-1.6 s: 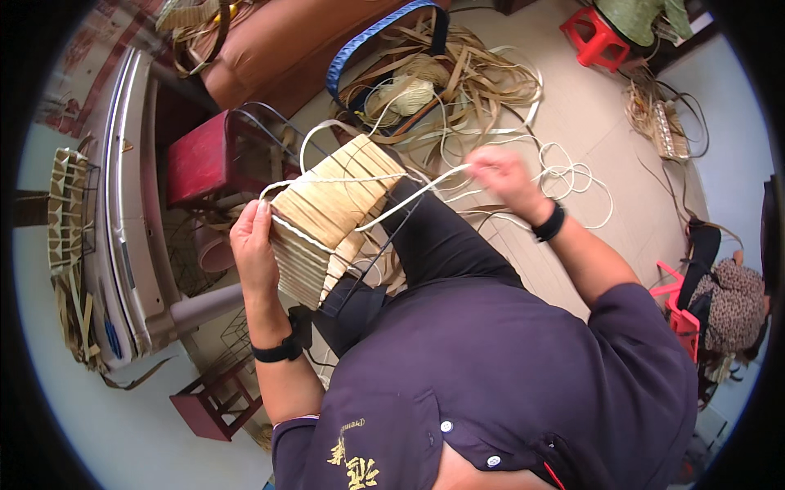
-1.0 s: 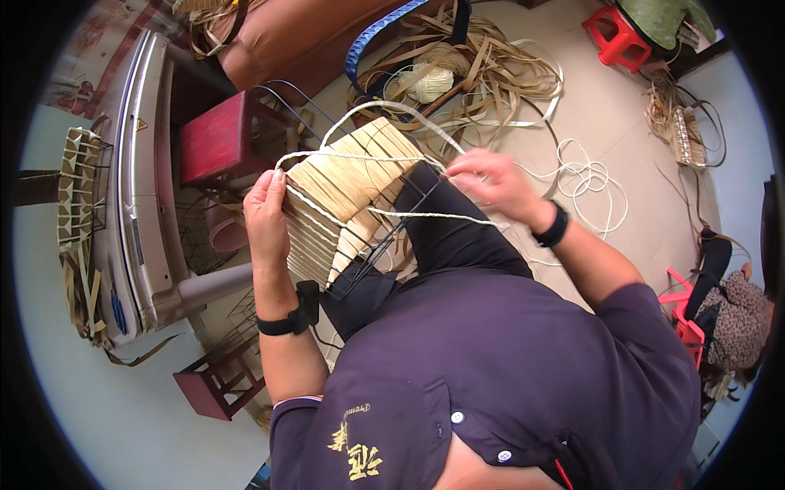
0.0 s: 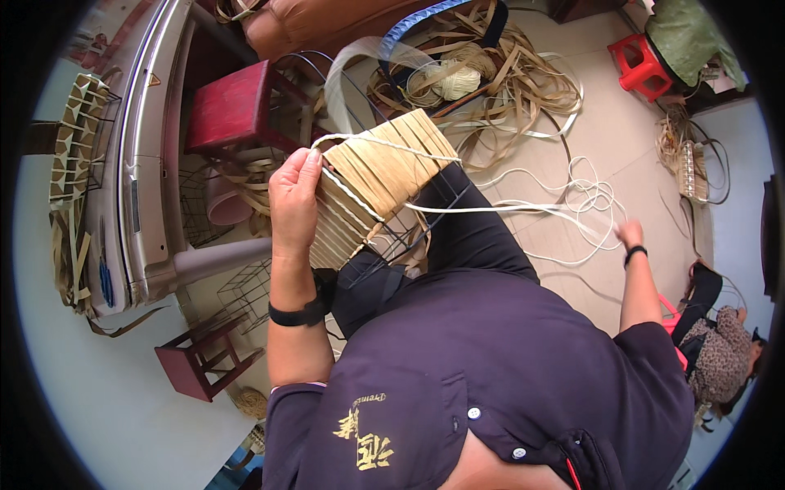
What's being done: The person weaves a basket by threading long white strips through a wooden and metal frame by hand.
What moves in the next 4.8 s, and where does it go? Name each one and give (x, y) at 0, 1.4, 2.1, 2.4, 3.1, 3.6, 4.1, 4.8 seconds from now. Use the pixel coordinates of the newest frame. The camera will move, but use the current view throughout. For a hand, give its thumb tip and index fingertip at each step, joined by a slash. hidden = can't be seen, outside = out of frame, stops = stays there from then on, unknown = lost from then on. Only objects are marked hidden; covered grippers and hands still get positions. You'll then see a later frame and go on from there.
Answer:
wire-frame basket wrapped in tan strips: (378, 186) (381, 196) (378, 197) (383, 197) (370, 198) (365, 209) (371, 209) (376, 203)
long white twisted cord: (515, 208) (469, 173) (411, 27) (459, 129) (357, 134) (336, 142) (375, 136) (379, 134)
left hand: (313, 154)/(329, 169) (307, 166)/(322, 178) (313, 167)/(327, 182) (310, 166)/(323, 180) (283, 185)/(296, 197) (266, 218)/(285, 224) (335, 260)/(341, 252) (372, 281)/(372, 277)
right hand: (616, 227)/(616, 231) (453, 239)/(448, 239) outside (444, 249)/(426, 236) (336, 195)/(308, 178) (319, 195)/(284, 191) (367, 272)/(364, 274) (385, 286)/(377, 293)

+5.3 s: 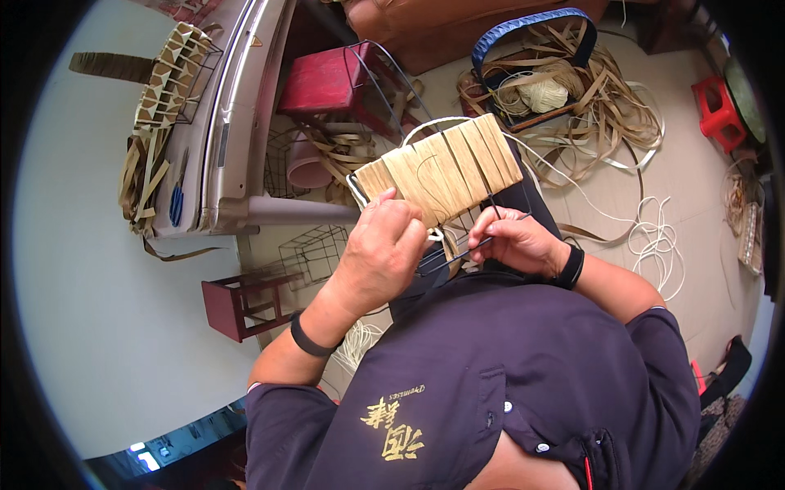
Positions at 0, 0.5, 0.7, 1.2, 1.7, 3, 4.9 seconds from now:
long white twisted cord: (442, 120) (429, 123) (419, 124) (403, 144) (423, 205) (437, 263) (597, 255)
left hand: (418, 240)/(417, 238) (415, 228)/(411, 221) (449, 271)/(439, 262) (411, 251)/(417, 241) (422, 187)/(397, 143) (444, 264)/(448, 255) (380, 147)/(383, 153)
right hand: (490, 224)/(480, 230) (488, 228)/(483, 236) (495, 220)/(488, 228) (493, 222)/(488, 231) (493, 214)/(492, 227) (498, 215)/(496, 232) unknown

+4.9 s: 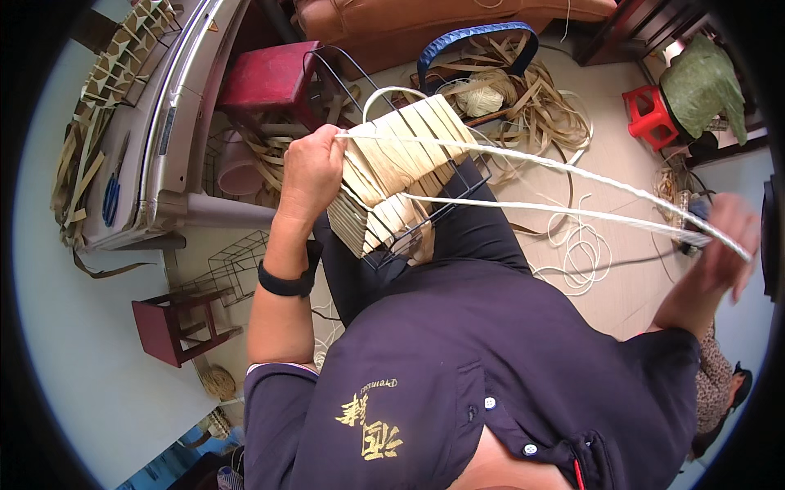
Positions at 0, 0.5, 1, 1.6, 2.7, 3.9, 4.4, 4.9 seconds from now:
long white twisted cord: (577, 212) (421, 198) (558, 169) (432, 223) (525, 179) (537, 247) (494, 206) (512, 242)
left hand: (343, 133)/(341, 141) (344, 127)/(341, 141) (357, 124)/(352, 141) (346, 128)/(349, 137) (333, 133)/(338, 142) (347, 130)/(349, 137) (339, 135)/(340, 141) (352, 126)/(352, 135)
right hand: (734, 245)/(733, 236) (435, 216)/(435, 202) (697, 158)/(691, 151) (452, 217)/(450, 213) (601, 189)/(592, 192) (674, 255)/(678, 250) (524, 209)/(515, 217) (599, 217)/(598, 206)

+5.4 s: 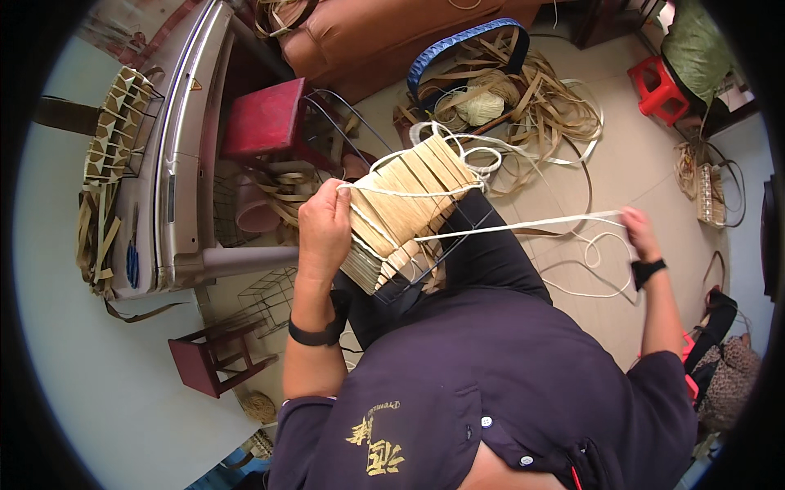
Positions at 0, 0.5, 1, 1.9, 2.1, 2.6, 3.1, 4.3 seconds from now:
wire-frame basket wrapped in tan strips: (405, 208) (407, 208) (400, 212) (391, 219) (396, 215) (404, 207) (401, 212) (396, 212)
long white twisted cord: (527, 224) (498, 249) (406, 198) (361, 159) (375, 141) (509, 103) (461, 246) (425, 192)
right hand: (621, 218)/(625, 230) (553, 158)/(550, 140) (376, 141)/(378, 142) (361, 156)/(364, 148) (404, 99)/(398, 98) (658, 69)/(661, 70) (497, 246)/(479, 222) (467, 204)/(463, 187)

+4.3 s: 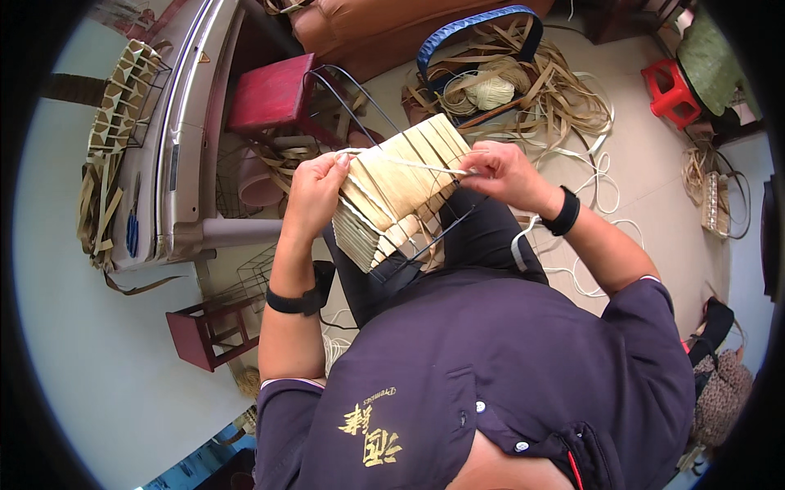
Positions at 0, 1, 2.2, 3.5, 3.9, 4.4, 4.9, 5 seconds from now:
wire-frame basket wrapped in tan strips: (399, 186) (403, 191) (406, 177) (413, 180) (412, 189) (403, 196) (399, 200) (402, 203)
long white twisted cord: (429, 168) (377, 116) (402, 119) (421, 223) (385, 194) (396, 188) (397, 193) (408, 200)
left hand: (346, 156)/(359, 157) (333, 163)/(350, 165) (398, 221)/(400, 201) (405, 211)/(409, 206) (366, 150)/(360, 151) (374, 144)/(367, 153) stops
right hand: (471, 183)/(468, 165) (395, 215)/(386, 195) (383, 196)/(372, 185) (432, 233)/(405, 220) (429, 236)/(400, 226) (438, 224)/(428, 219) (403, 195)/(394, 191) (412, 202)/(398, 202)

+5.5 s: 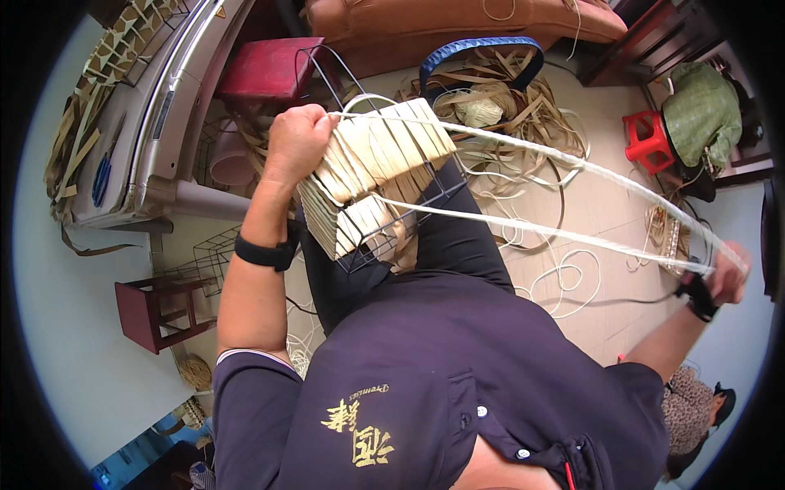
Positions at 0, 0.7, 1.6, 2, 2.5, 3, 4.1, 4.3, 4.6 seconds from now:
long white twisted cord: (552, 233) (431, 219) (435, 219) (509, 241) (464, 205) (484, 258) (452, 208) (505, 215) (450, 255)
right hand: (739, 283)/(736, 267) (471, 222)/(461, 212) (466, 232)/(461, 242) (677, 234)/(679, 235) (524, 217)/(512, 222) (585, 216)/(581, 199) (493, 216)/(482, 224) (634, 250)/(634, 251) (595, 234)/(593, 222)

